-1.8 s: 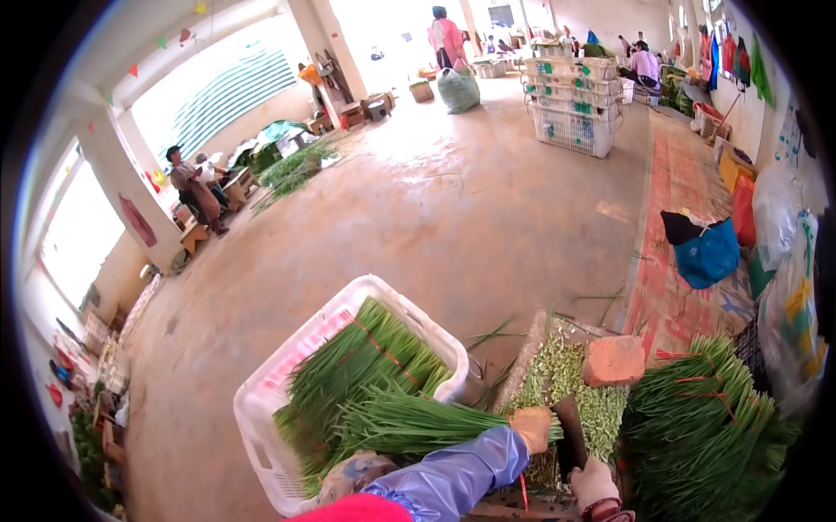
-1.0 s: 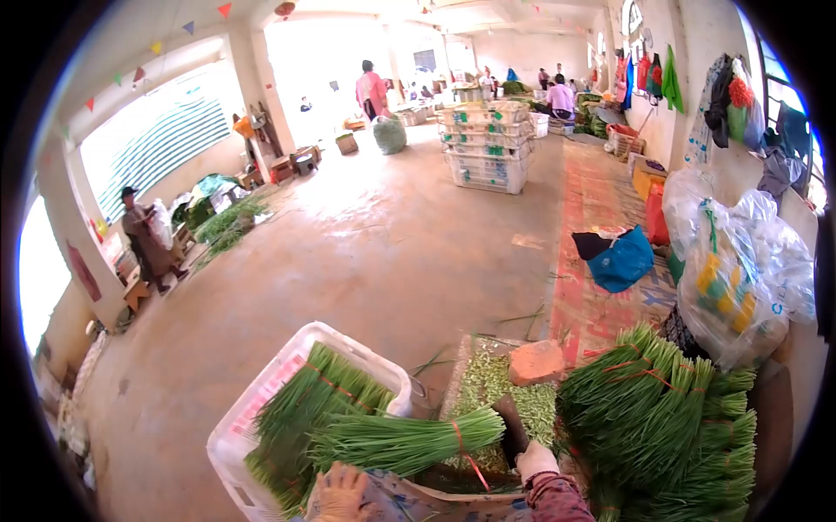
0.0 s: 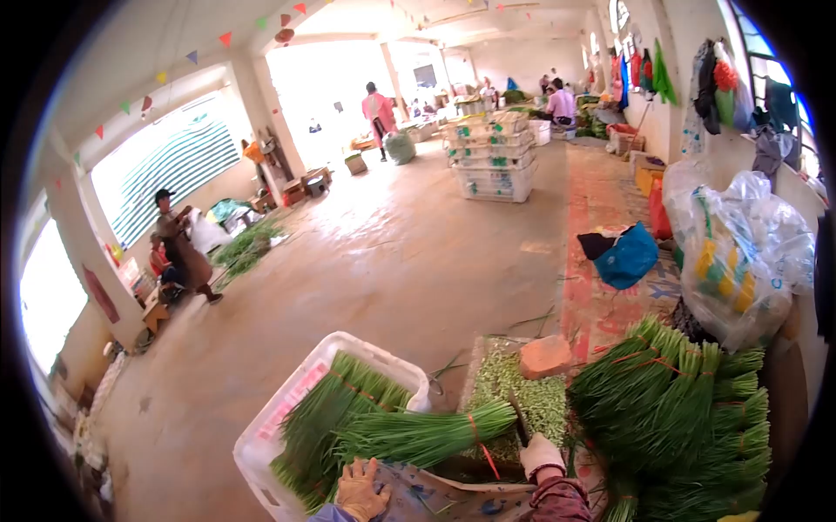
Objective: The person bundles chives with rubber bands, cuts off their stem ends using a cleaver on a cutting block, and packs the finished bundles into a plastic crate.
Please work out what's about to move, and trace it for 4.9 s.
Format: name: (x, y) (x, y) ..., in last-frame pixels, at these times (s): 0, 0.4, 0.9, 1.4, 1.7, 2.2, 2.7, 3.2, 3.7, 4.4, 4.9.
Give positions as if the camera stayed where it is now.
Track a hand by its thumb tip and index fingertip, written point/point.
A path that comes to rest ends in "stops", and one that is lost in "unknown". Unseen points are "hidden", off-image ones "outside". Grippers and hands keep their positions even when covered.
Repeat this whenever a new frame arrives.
cleaver with wooden handle: (521, 425) (511, 405) (515, 417) (526, 408) (524, 389) (518, 398) (519, 413) (506, 397) (508, 392) (522, 411) (495, 417)
chive bundle with red band: (428, 436) (428, 436) (463, 420) (436, 419) (448, 424) (448, 423) (414, 436) (415, 432) (408, 435) (470, 411) (396, 451)
left hand: (388, 492)/(369, 462) (389, 487)/(375, 456) (485, 443)/(478, 390) (476, 436)/(475, 390) (481, 438)/(474, 388) (493, 432)/(479, 404) (494, 428)/(487, 402) (493, 423)/(490, 408) (494, 430)/(490, 389) (491, 417)/(468, 370) (396, 447)/(377, 424)
right hand: (522, 450)/(530, 447) (522, 443)/(530, 441) (533, 446)/(533, 444) (535, 435)/(541, 436) (537, 423)/(544, 426) (535, 427)/(541, 427) (530, 426)/(536, 428) (522, 416)/(530, 418) (517, 415)/(524, 415) (487, 453)/(508, 424) (490, 482)/(509, 452)

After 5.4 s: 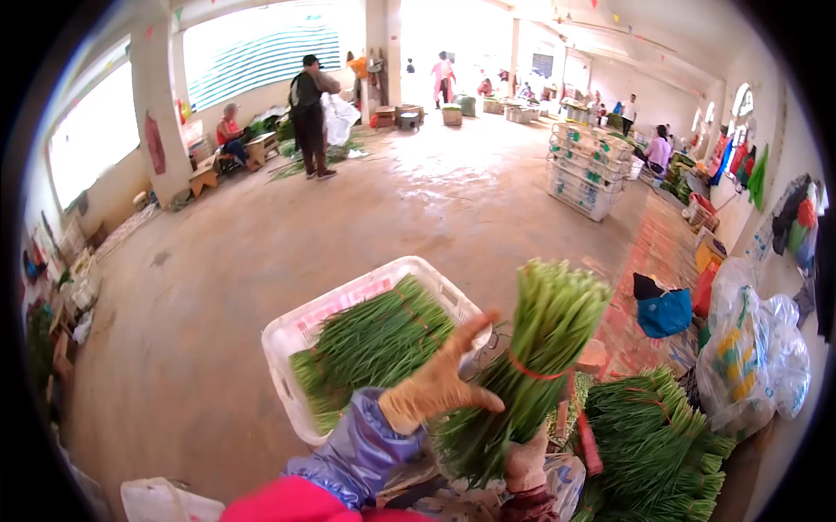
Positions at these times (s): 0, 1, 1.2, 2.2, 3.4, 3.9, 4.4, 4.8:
chive bundle with red band: (525, 378) (420, 379) (419, 380) (414, 379) (442, 382) (447, 382) (465, 400) (463, 407)
left hand: (498, 407)/(485, 307) (381, 346)/(393, 340) (367, 344)/(392, 338) (390, 370)/(411, 356) (438, 377)/(442, 362) (451, 385)/(450, 362) (479, 412)/(465, 374) (487, 424)/(468, 378)
right hand: (490, 430)/(518, 399) (525, 409)/(533, 396) (429, 452)/(439, 420) (544, 411)/(540, 406) (478, 421)/(486, 421) (535, 409)/(532, 413) (484, 403)/(505, 377) (461, 366)/(459, 355)

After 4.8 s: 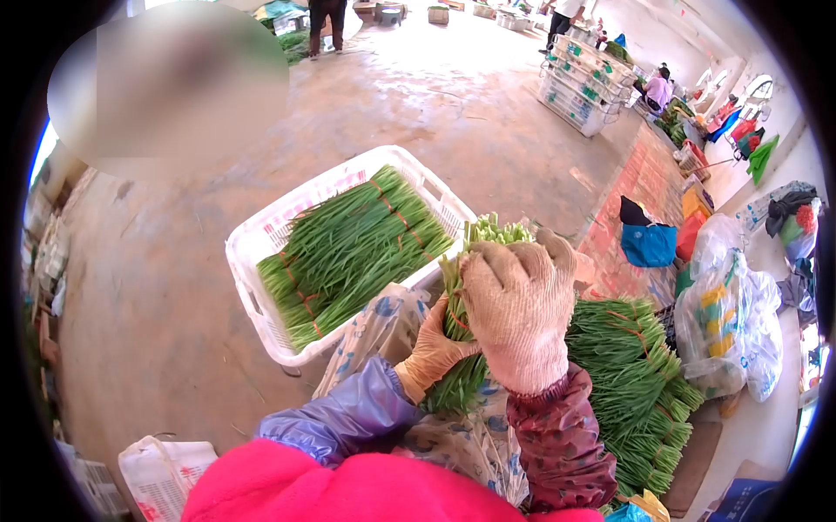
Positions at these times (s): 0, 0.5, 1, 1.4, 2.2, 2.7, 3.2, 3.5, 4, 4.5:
chive bundle with red band: (468, 326) (441, 324) (349, 334) (352, 344) (319, 168) (336, 250) (331, 248) (338, 271) (347, 270) (355, 296)
left hand: (489, 345)/(466, 287) (454, 353)/(447, 303) (336, 390)/(337, 347) (340, 364)/(373, 322) (305, 208)/(302, 159) (320, 291)/(307, 262) (318, 286)/(312, 252) (325, 305)/(316, 276) (329, 314)/(315, 278) (333, 316)/(330, 298)
right hand: (476, 278)/(477, 265) (449, 369)/(486, 316) (388, 388)/(392, 337) (387, 385)/(389, 334) (462, 299)/(459, 290) (405, 258)/(399, 254) (394, 257)/(396, 258) (428, 219)/(426, 221) (445, 256)/(445, 248) (366, 274)/(363, 270)

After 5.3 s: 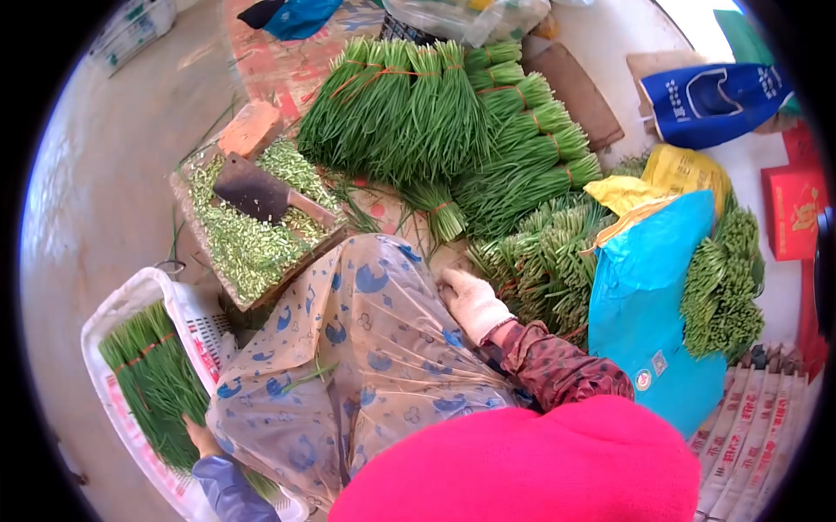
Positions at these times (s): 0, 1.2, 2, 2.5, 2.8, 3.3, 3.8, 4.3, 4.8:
chive bundle with red band: (428, 200) (428, 205) (412, 221) (451, 207) (452, 134) (171, 311) (219, 434) (232, 433) (240, 448)
left hand: (203, 415)/(186, 412) (222, 357)/(208, 351) (223, 379)/(211, 369) (222, 384)/(209, 375) (228, 384)/(214, 373) (144, 395)/(147, 329) (226, 476)/(191, 440) (216, 463)/(195, 439) (232, 467)/(208, 438)
right hand: (442, 293)/(439, 286) (448, 227)/(457, 203) (436, 271)/(444, 258) (448, 266)/(456, 244) (442, 220)/(446, 185) (301, 406)/(242, 366) (252, 429)/(236, 417) (300, 385)/(281, 379) (355, 503)/(343, 491)

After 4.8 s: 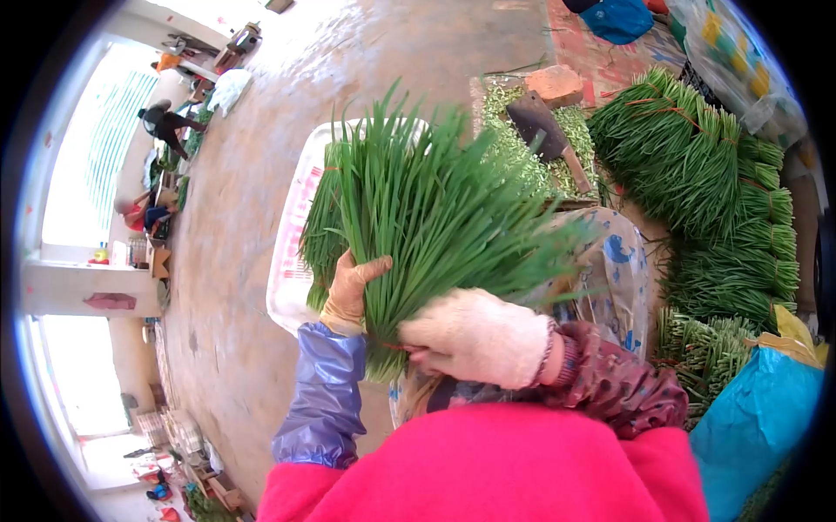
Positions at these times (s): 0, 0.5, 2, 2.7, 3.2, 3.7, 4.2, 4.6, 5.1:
chive bundle with red band: (418, 241) (404, 246) (398, 254) (396, 247) (399, 252) (405, 250) (411, 252) (421, 245) (430, 254)
left hand: (385, 257)/(387, 230) (385, 272)/(382, 240) (362, 255)/(356, 235) (386, 257)/(374, 239) (387, 256)/(377, 238) (390, 254)/(377, 237) (405, 255)/(391, 235) (419, 255)/(405, 235) (410, 256)/(394, 237)
right hand: (446, 355)/(447, 341) (458, 242)/(461, 226) (465, 303)/(452, 267) (419, 277)/(429, 275) (435, 284)/(436, 269) (441, 279)/(441, 269) (442, 274)/(447, 274) (433, 298)/(435, 281) (420, 344)/(419, 325)

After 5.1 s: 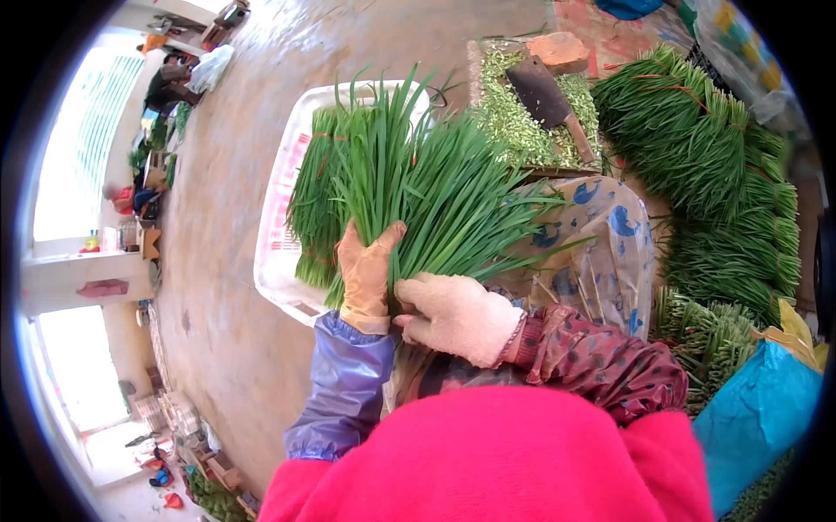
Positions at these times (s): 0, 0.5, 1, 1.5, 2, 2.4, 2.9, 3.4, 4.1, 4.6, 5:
chive bundle with red band: (421, 222) (411, 217) (402, 226) (416, 219) (414, 219) (413, 219) (412, 225) (401, 237) (441, 250) (457, 260) (451, 236)
left hand: (399, 224)/(381, 204) (374, 234)/(358, 212) (373, 234)/(355, 211) (371, 232)/(355, 209) (372, 231)/(359, 208) (375, 231)/(360, 208) (376, 227)/(365, 209) (356, 220)/(357, 206) (454, 345)/(480, 284) (442, 233)/(431, 188) (428, 225)/(414, 190)
right hand: (411, 322)/(410, 301) (390, 301)/(400, 296) (494, 173)/(494, 157) (490, 227)/(491, 213) (495, 204)/(491, 189) (491, 207)/(487, 200) (536, 171)/(542, 163) (448, 260)/(437, 221) (479, 263)/(465, 213) (526, 218)/(519, 169) (483, 275)/(472, 236)

